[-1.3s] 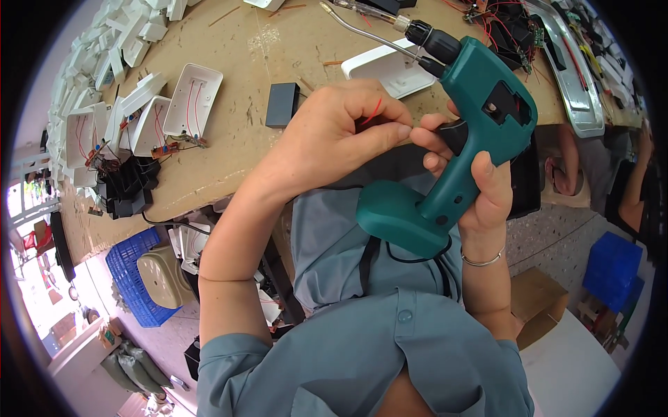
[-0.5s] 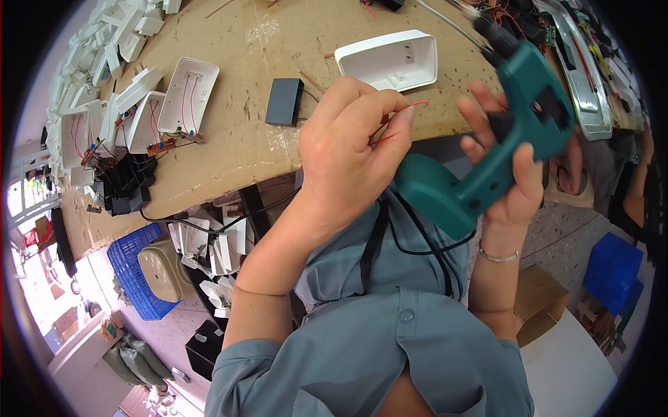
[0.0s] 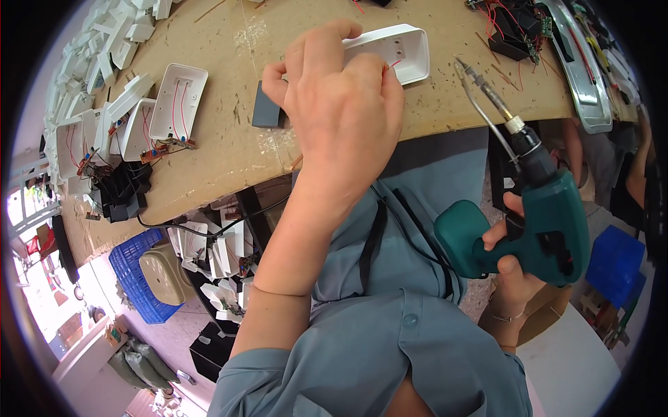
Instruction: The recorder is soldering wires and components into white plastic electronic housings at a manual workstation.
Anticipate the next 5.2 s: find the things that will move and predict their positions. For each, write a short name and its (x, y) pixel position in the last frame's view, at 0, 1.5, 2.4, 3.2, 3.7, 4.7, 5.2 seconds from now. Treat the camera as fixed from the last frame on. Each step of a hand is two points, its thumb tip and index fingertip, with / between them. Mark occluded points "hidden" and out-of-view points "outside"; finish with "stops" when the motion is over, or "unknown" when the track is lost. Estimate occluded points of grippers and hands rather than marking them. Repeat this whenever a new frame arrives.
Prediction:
teal soldering gun: (543, 219) (513, 177) (513, 173) (514, 173) (515, 173) (540, 202) (550, 203)
left hand: (382, 73)/(375, 72) (397, 61)/(386, 64) (397, 63)/(386, 61) (397, 63)/(386, 61) (397, 63)/(386, 62) (387, 66)/(381, 66) (396, 112)/(399, 96)
right hand: (507, 256)/(531, 189) (473, 217)/(494, 166) (475, 214)/(494, 171) (476, 219)/(498, 166) (477, 222)/(499, 169) (498, 237)/(529, 177) (509, 234)/(542, 175)

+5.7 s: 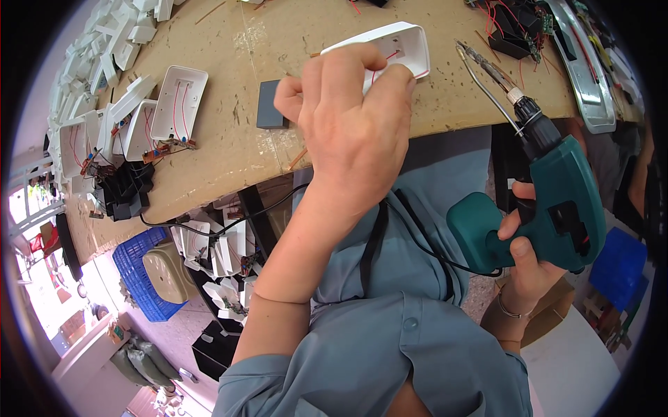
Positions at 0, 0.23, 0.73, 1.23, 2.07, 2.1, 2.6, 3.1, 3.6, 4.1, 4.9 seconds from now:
teal soldering gun: (555, 203) (550, 204) (535, 189) (531, 171) (527, 159) (527, 159) (527, 160) (529, 164) (527, 160) (528, 160) (552, 186)
left hand: (397, 91)/(399, 85) (389, 71)/(386, 66) (381, 54)/(373, 50) (379, 53)/(373, 50) (381, 56)/(376, 55) unknown
right hand: (519, 236)/(548, 175) (509, 236)/(543, 176) (494, 228)/(520, 170) (490, 210)/(505, 159) (487, 195)/(541, 125) (487, 195)/(542, 126) (487, 196)/(543, 126) (488, 201)/(538, 130) (484, 200)/(535, 128) (488, 198)/(506, 160) (511, 225)/(540, 159)

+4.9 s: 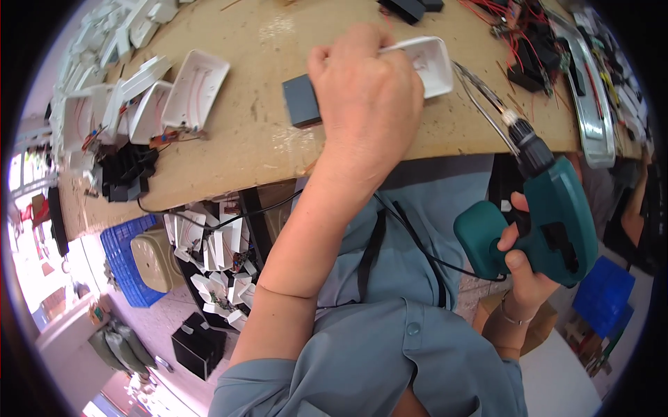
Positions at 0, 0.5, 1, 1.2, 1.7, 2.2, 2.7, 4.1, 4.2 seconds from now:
teal soldering gun: (551, 219) (563, 231) (569, 218) (560, 205) (556, 200) (564, 191) (570, 182) (553, 169) (561, 171)
white plastic housing with red wires: (409, 69) (420, 82) (101, 106) (58, 137) (82, 112) (101, 94) hidden (195, 284) (196, 281)
black battery holder: (302, 101) (302, 101) (209, 175) (120, 194) hidden hidden hidden hidden hidden
white plastic housing with red wires: (81, 122) (81, 122) (81, 122) (87, 117) (101, 104) (116, 100) (99, 120) (199, 291) (200, 288)
left hand: (407, 71)/(401, 69) (414, 95)/(400, 62) (93, 114)/(94, 96) (57, 144)/(56, 138) (86, 111)/(60, 112) (110, 111)/(103, 84) (91, 132)/(82, 121) (201, 289)/(205, 293) (200, 291)/(205, 296)
right hand: (510, 250)/(543, 192) (529, 250)/(556, 199) (540, 241)/(565, 189) (532, 227)/(555, 175) (528, 225)/(550, 172) (533, 218)/(553, 167) (542, 205)/(552, 150) (520, 199)/(532, 126) (523, 203)/(535, 131)

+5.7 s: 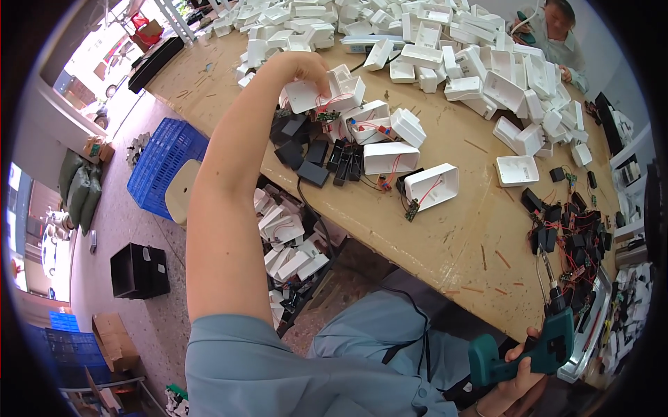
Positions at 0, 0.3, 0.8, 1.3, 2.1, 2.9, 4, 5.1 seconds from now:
teal soldering gun: (548, 344) (547, 344) (547, 353) (549, 351) (549, 338) (544, 328) (540, 337) (543, 313)
bunch of wired white housings: (318, 92) (323, 93) (283, 77) (201, 118) (238, 302) (244, 308) (241, 305) hidden
white housings with circuit boards: hidden hidden (325, 98) (325, 98) hidden hidden hidden (284, 95)
left hand: (322, 96)/(327, 86) (323, 101)/(323, 93) (282, 81)/(285, 67) (173, 112)/(184, 81) (235, 308)/(225, 299) (227, 310)/(214, 300) (199, 291)/(195, 281) (268, 110)/(264, 106)
right hand: (528, 356)/(549, 327) (526, 356)/(546, 327) (527, 363)/(548, 334) (527, 362)/(546, 331) (530, 352)/(546, 315) (525, 344)/(540, 307) (518, 350)/(539, 310) (526, 333)/(542, 298)

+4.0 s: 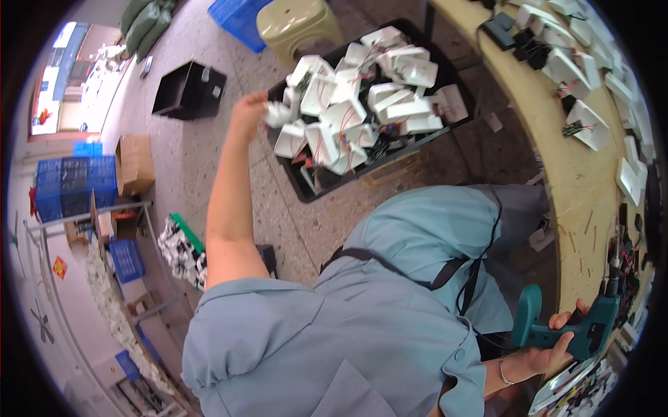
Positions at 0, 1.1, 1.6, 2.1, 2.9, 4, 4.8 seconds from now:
teal soldering gun: (587, 332) (592, 313) (591, 319) (597, 320) (593, 326) (589, 327) (590, 335)
white housings with circuit boards: hidden outside outside outside (348, 38) hidden hidden
left hand: (264, 107)/(265, 96) outside outside outside (342, 44)/(339, 36) outside outside
right hand: (572, 330)/(593, 307) (580, 319)/(592, 301) (581, 323)/(590, 307) (581, 327)/(592, 306) (578, 335)/(591, 309) (576, 335)/(588, 315) (573, 345)/(587, 319)

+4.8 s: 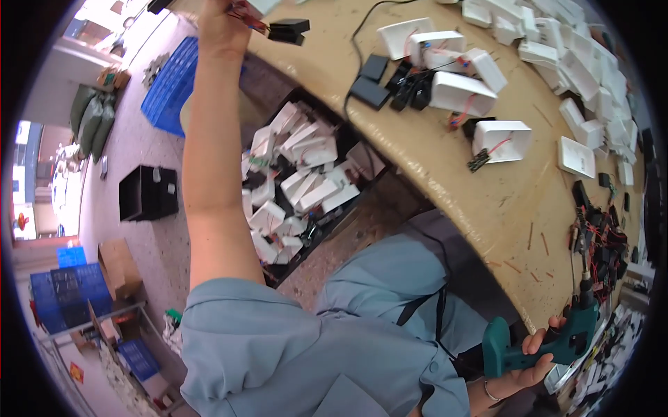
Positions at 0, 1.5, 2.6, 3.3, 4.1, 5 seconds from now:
teal soldering gun: (569, 336) (557, 352) (563, 346) (570, 338) (569, 322) (568, 326)
bunch of white housings with battery holders: (459, 73) (463, 77) outside (192, 112) (218, 202) (219, 197)
white plastic housing with red wires: (402, 36) hidden (384, 25) hidden hidden hidden
left hand: outside (444, 93)/(487, 51) outside (174, 123)/(179, 109) (224, 215)/(216, 215) (208, 200)/(203, 195)
right hand: (547, 355)/(564, 318) (533, 371)/(553, 336) (540, 365)/(559, 327) (547, 360)/(561, 321) (546, 348)/(563, 307) (543, 350)/(561, 307)

